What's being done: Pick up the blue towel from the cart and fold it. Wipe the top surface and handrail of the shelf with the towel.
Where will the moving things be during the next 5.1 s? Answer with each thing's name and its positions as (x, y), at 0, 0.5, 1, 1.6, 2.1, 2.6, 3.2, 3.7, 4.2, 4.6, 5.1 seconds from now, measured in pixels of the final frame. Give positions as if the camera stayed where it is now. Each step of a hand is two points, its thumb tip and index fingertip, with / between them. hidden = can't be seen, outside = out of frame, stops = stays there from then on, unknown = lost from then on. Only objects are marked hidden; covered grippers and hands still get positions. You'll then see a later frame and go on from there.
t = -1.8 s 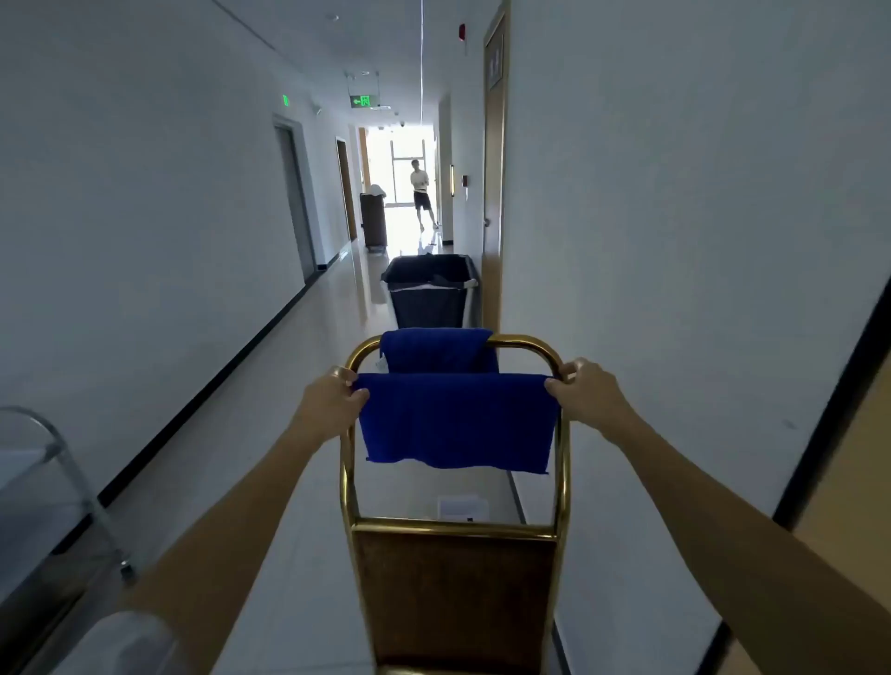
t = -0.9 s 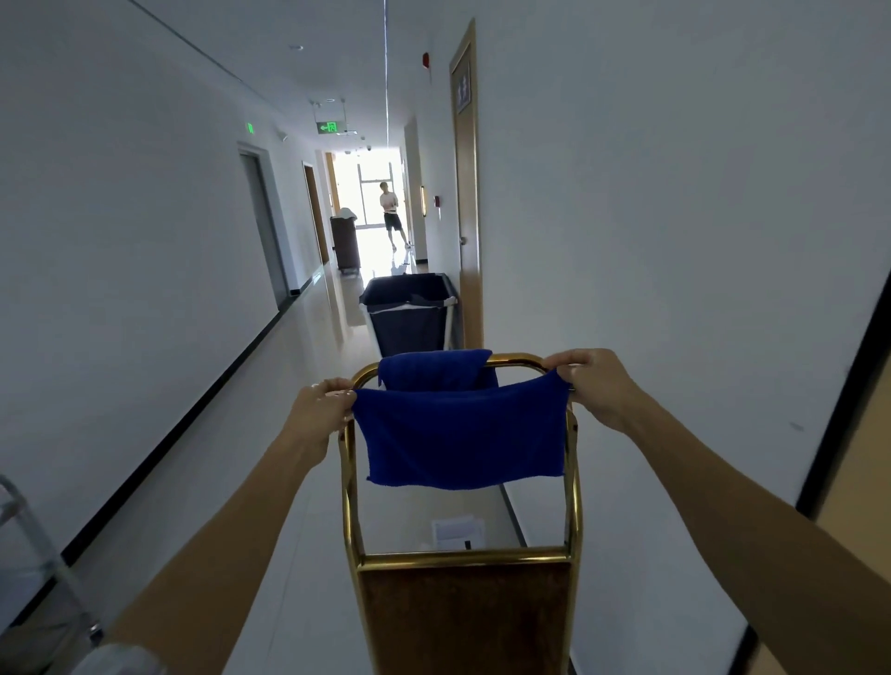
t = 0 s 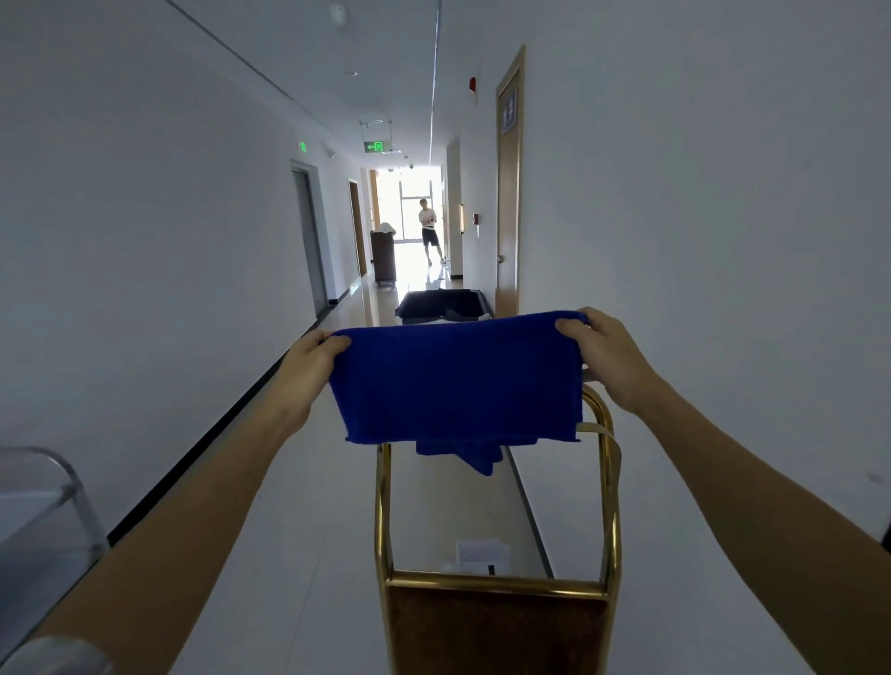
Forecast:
blue microfiber towel: (459, 381) (430, 409) (398, 414) (298, 416) (132, 469) (9, 501) (14, 435) outside outside (19, 426) (3, 451)
left hand: (344, 340)/(353, 340) (361, 349)/(368, 346) (376, 343)/(393, 351) (253, 383)/(269, 369) (40, 456)/(78, 437) outside outside outside outside outside outside
right hand: (560, 325)/(550, 323) (484, 337)/(481, 335) (411, 343)/(393, 343) (336, 385)/(329, 397) (152, 425)/(163, 412) (23, 454)/(35, 449) (23, 398)/(15, 417) outside outside (22, 409)/(21, 410) (3, 466)/(9, 462)

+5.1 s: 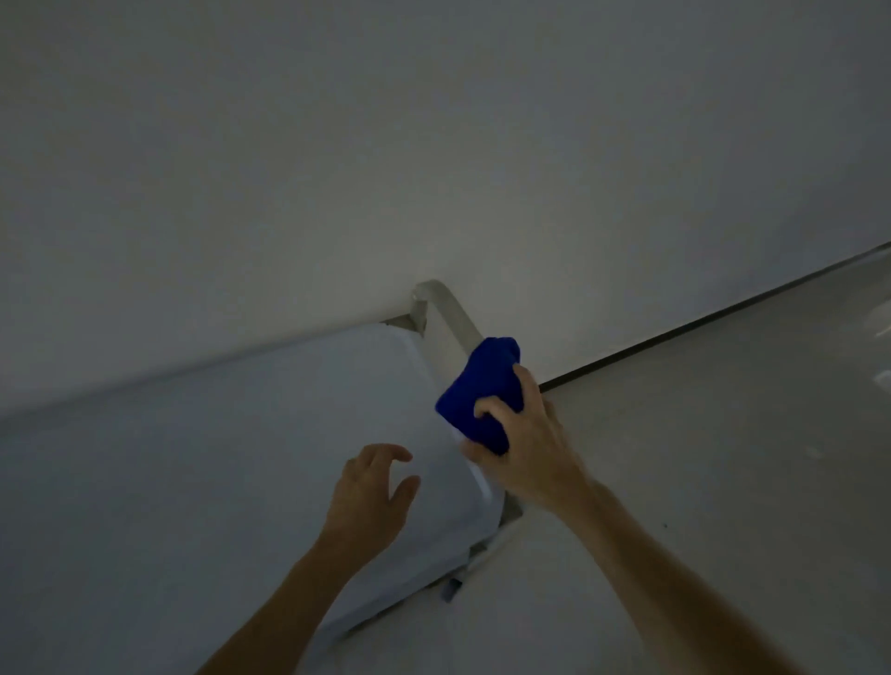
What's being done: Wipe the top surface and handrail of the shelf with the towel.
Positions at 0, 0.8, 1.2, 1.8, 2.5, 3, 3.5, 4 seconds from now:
blue microfiber towel: (483, 392) (496, 407) (528, 479) (506, 412) (528, 480) (512, 428) (499, 407) (479, 369)
left hand: (412, 472)/(407, 451) (425, 499)/(424, 455) (428, 503)/(426, 456) (432, 502)/(429, 455) (430, 502)/(427, 458) (427, 508)/(423, 472) (408, 476)/(403, 451) (394, 433)/(387, 405)
right hand: (463, 443)/(478, 423) (477, 388)/(507, 343) (499, 473)/(563, 445) (480, 391)/(515, 355) (497, 473)/(560, 448) (482, 406)/(524, 373) (469, 379)/(502, 368) (443, 345)/(474, 330)

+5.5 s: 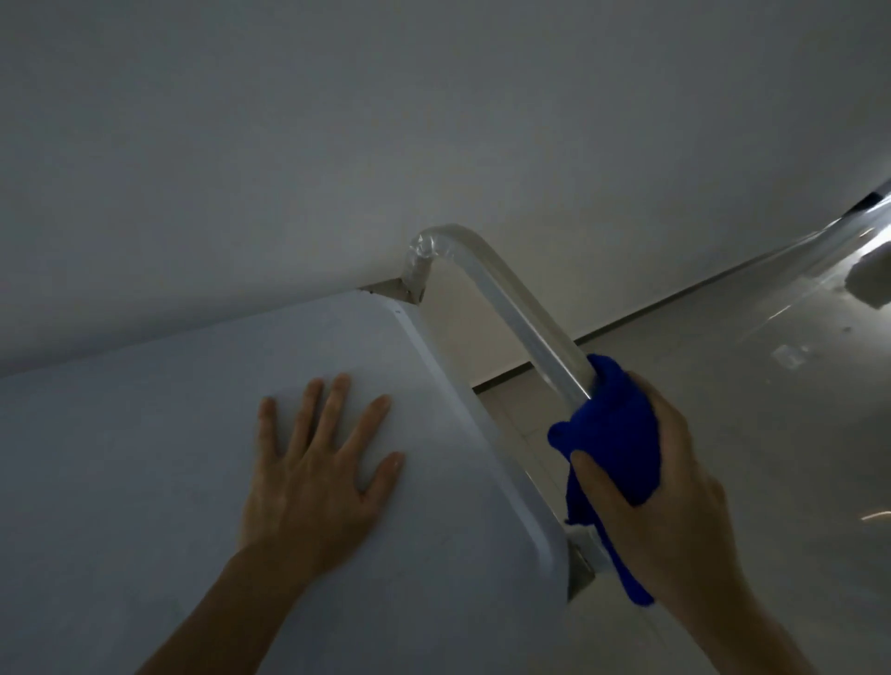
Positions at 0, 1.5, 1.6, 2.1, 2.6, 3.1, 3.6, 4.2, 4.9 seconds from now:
blue microfiber towel: (611, 452) (445, 622) (370, 651) (501, 513) (326, 608) (455, 401) (306, 486) (241, 386) (298, 329)
left hand: (394, 451)/(380, 391) (164, 664)/(189, 570) (167, 657)/(194, 554) (176, 646)/(196, 547) (174, 647)/(170, 550) (160, 556)/(155, 489) (145, 514)/(133, 444) (148, 512)/(136, 449) (153, 511)/(139, 447)
right hand: (577, 461)/(629, 371) (366, 666)/(397, 550) outside/(313, 591) (483, 510)/(501, 447) (276, 655)/(270, 557) (427, 388)/(455, 346) (287, 521)/(274, 449) (169, 422)/(175, 359) (239, 334)/(267, 297)

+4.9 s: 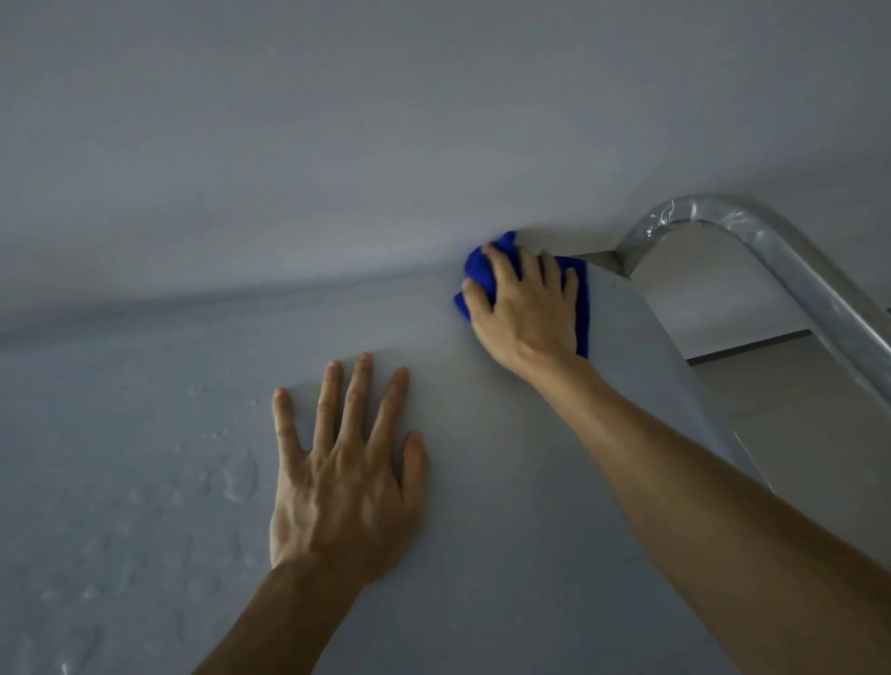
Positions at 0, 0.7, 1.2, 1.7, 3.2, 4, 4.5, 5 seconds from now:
blue microfiber towel: (522, 290) (539, 462) (528, 452) (275, 651) outside (230, 498) (409, 312) (302, 319)
left hand: (413, 437)/(393, 376) (311, 482)/(309, 431) (96, 544)/(93, 452) (98, 548)/(89, 455) (100, 545)/(92, 457) (83, 549)/(84, 457) (99, 543)/(101, 457) (89, 540)/(98, 455)
right hand: (471, 286)/(492, 253) (494, 483)/(482, 412) (479, 456)/(487, 389) outside/(182, 628) outside (122, 529)/(168, 438) (360, 302)/(389, 285) (281, 323)/(292, 283)

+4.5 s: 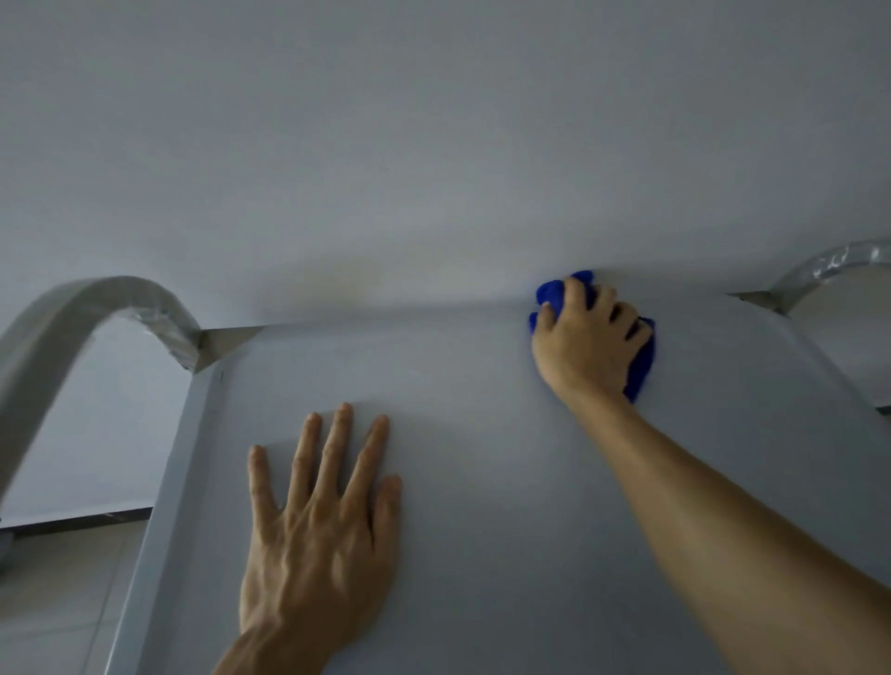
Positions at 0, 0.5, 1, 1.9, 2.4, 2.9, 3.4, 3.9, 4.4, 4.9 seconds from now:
blue microfiber towel: (592, 327) (506, 325) (427, 346) (417, 346) (262, 354) (169, 572) (257, 362) (415, 359) (153, 668) (445, 453)
left hand: (393, 479)/(379, 416) (390, 475)/(379, 413) (386, 465)/(370, 410) (68, 394)/(92, 293) (35, 390)/(88, 287) (49, 384)/(92, 285) (27, 389)/(88, 296) (34, 382)/(99, 299) (43, 378)/(103, 300) (31, 383)/(98, 297)
right hand: (550, 315)/(570, 304) (494, 326)/(496, 296) (383, 355)/(381, 321) (374, 347)/(382, 311) (186, 362)/(214, 323) (104, 665)/(77, 590) (180, 393)/(201, 343) (386, 365)/(403, 329) outside/(59, 673) (385, 456)/(405, 419)

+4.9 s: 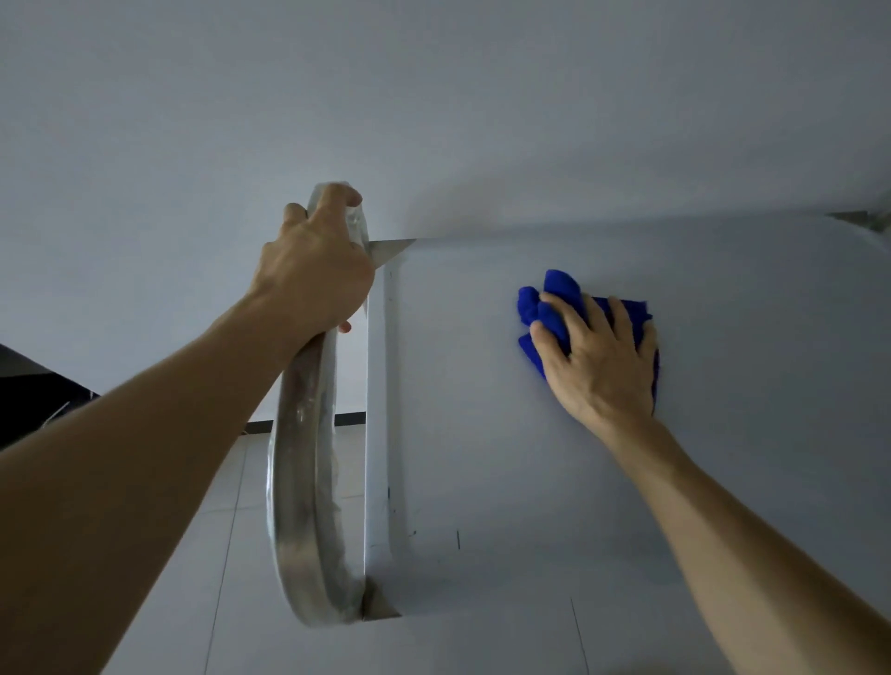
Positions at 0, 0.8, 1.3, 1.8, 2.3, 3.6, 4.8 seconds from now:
blue microfiber towel: (585, 331) (613, 457) (441, 555) (474, 570) (434, 526) (249, 421) (262, 415)
left hand: (332, 247)/(356, 193) (333, 251)/(359, 197) (333, 252)/(359, 198) (333, 294)/(302, 242) (249, 516)/(356, 540) (311, 535)/(341, 563) (289, 504)/(322, 590)
right hand: (538, 332)/(545, 309) (589, 465)/(589, 427) (399, 635)/(368, 551) (453, 627)/(414, 561) (458, 518)/(439, 435) (218, 493)/(187, 398) (236, 467)/(210, 382)

